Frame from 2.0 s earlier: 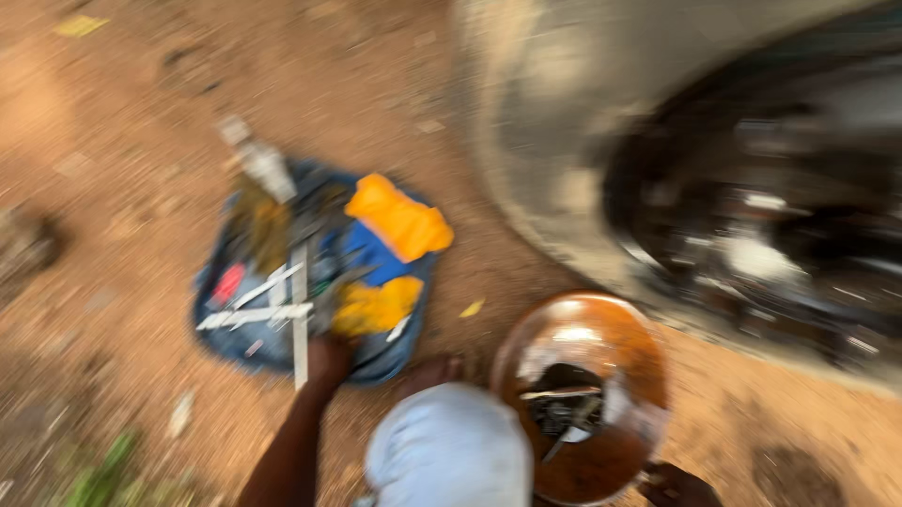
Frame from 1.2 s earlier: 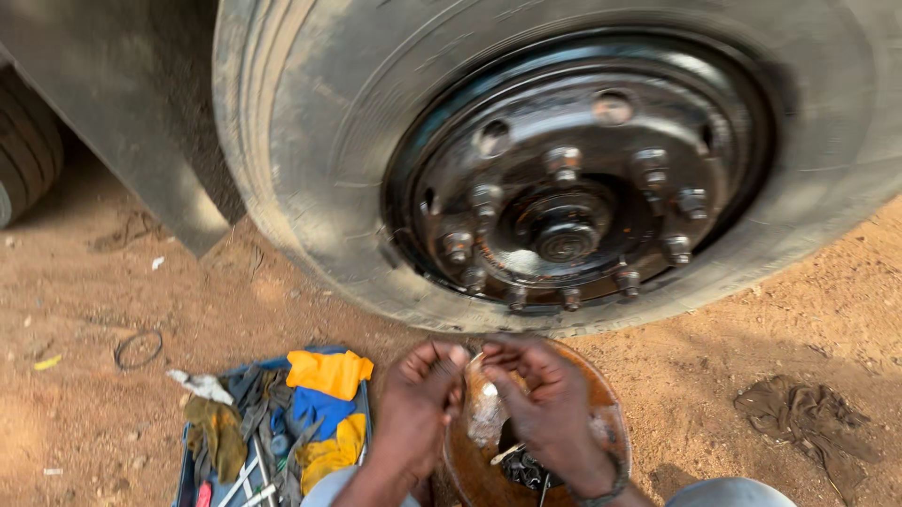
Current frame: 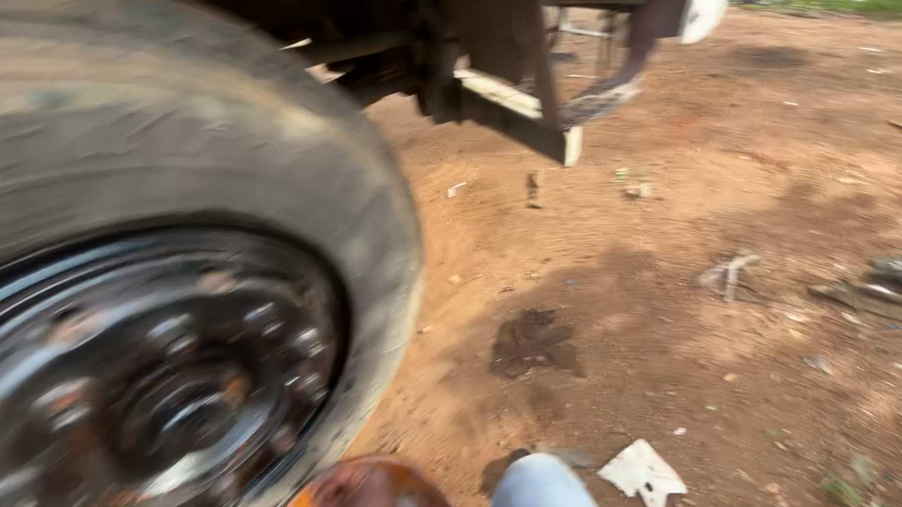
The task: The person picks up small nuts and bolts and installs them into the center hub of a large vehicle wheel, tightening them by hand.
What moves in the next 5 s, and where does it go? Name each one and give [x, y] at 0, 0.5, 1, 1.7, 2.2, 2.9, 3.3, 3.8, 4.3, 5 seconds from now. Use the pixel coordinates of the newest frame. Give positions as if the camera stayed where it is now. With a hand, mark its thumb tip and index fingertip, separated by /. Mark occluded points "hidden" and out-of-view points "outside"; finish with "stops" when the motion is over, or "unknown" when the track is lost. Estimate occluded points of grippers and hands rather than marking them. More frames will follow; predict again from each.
handful of small dark bolts: hidden [465, 394] [478, 380] [467, 376] [465, 381] [465, 393] [464, 402] stops
small dark bolt: hidden [547, 286] [563, 280] [570, 284] [572, 279] [571, 282] [575, 281] [569, 284] hidden hidden
left hand: [296, 450]/[308, 449] [450, 357]/[468, 362] [473, 343]/[484, 350] [462, 338]/[475, 345] [459, 342]/[472, 348] [460, 352]/[473, 356] [458, 359]/[473, 363] [457, 361]/[475, 364] stops
right hand: [414, 429]/[402, 437] [547, 296]/[552, 289] [565, 288]/[568, 284] [567, 295]/[573, 291] [572, 289]/[574, 292] [568, 288]/[576, 293] [567, 284]/[569, 302] [566, 288]/[576, 297] [573, 281]/[572, 307] [568, 284]/[575, 300]

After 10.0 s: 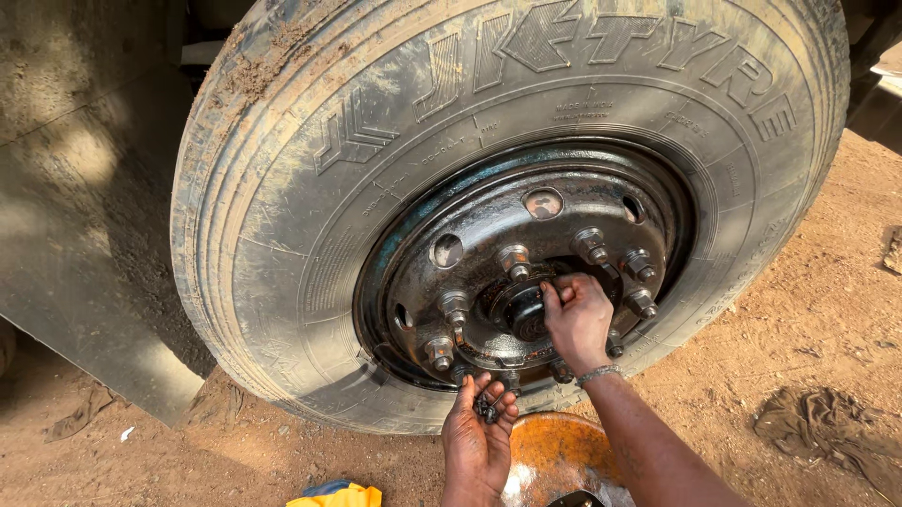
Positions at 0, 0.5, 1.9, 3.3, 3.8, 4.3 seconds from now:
handful of small dark bolts: [485, 408] [489, 413] [488, 433] stops
left hand: [465, 379]/[486, 381] [467, 383]/[490, 386] [465, 402]/[490, 402] [449, 400]/[489, 391] stops
right hand: [548, 284]/[559, 289] [548, 288]/[561, 291] [548, 282]/[559, 286] [545, 279]/[555, 286] [537, 295]/[545, 300] [495, 425]/[497, 427]

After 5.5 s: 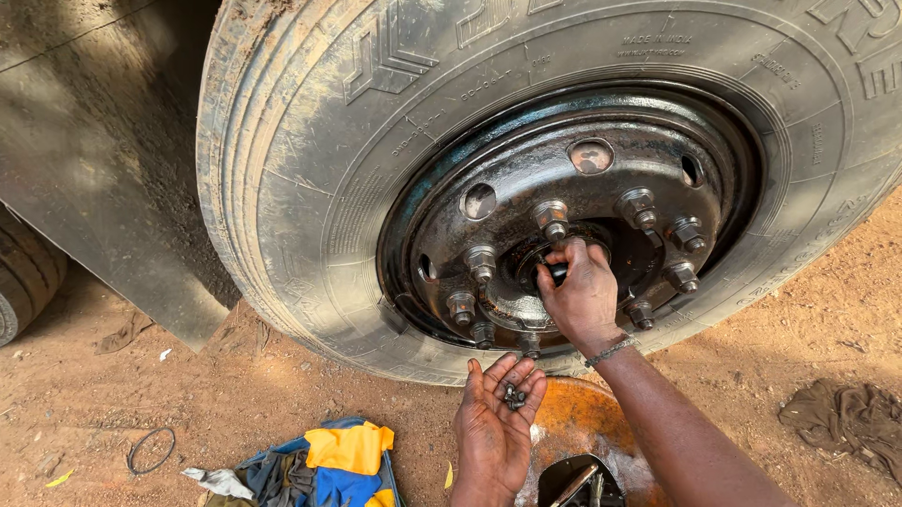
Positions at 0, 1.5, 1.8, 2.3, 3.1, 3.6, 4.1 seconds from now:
handful of small dark bolts: [514, 397] [509, 407] [510, 408] [511, 409] stops
left hand: [468, 368]/[512, 362] [461, 380]/[508, 373] [463, 381]/[509, 372] [464, 383]/[511, 373] stops

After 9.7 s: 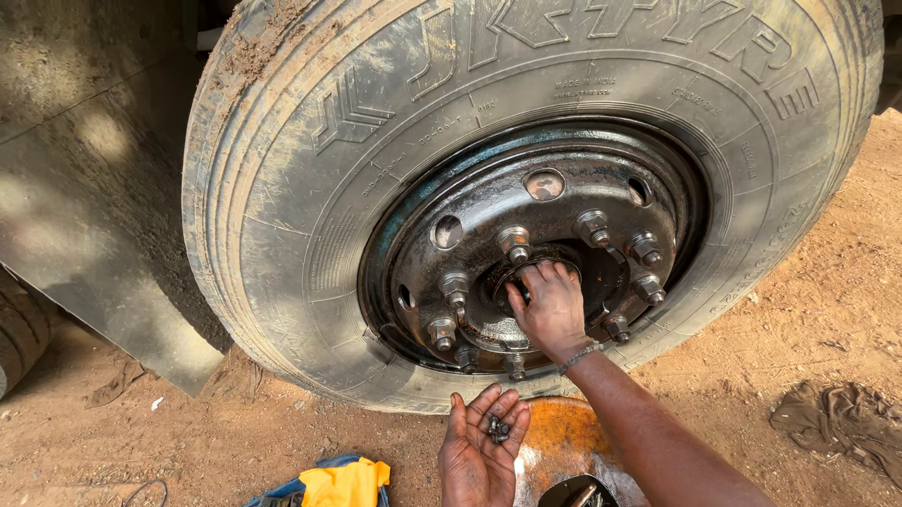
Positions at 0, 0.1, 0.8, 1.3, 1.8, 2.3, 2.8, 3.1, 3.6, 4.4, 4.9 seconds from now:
left hand: [451, 402]/[496, 393] [450, 402]/[497, 392] [450, 403]/[496, 394] [448, 403]/[497, 393] [448, 404]/[496, 393] [448, 402]/[495, 393] [448, 403]/[494, 393] [447, 400]/[492, 392] [447, 400]/[494, 390] [434, 394]/[480, 383] [437, 396]/[480, 385]
right hand: [509, 286]/[522, 279] [509, 286]/[521, 278] [509, 286]/[521, 278] [510, 286]/[521, 281] [509, 287]/[521, 281] [509, 285]/[521, 278] [511, 284]/[521, 280] [540, 276]/[555, 270] [547, 264]/[556, 267] [502, 425]/[495, 413] [499, 424]/[495, 413]

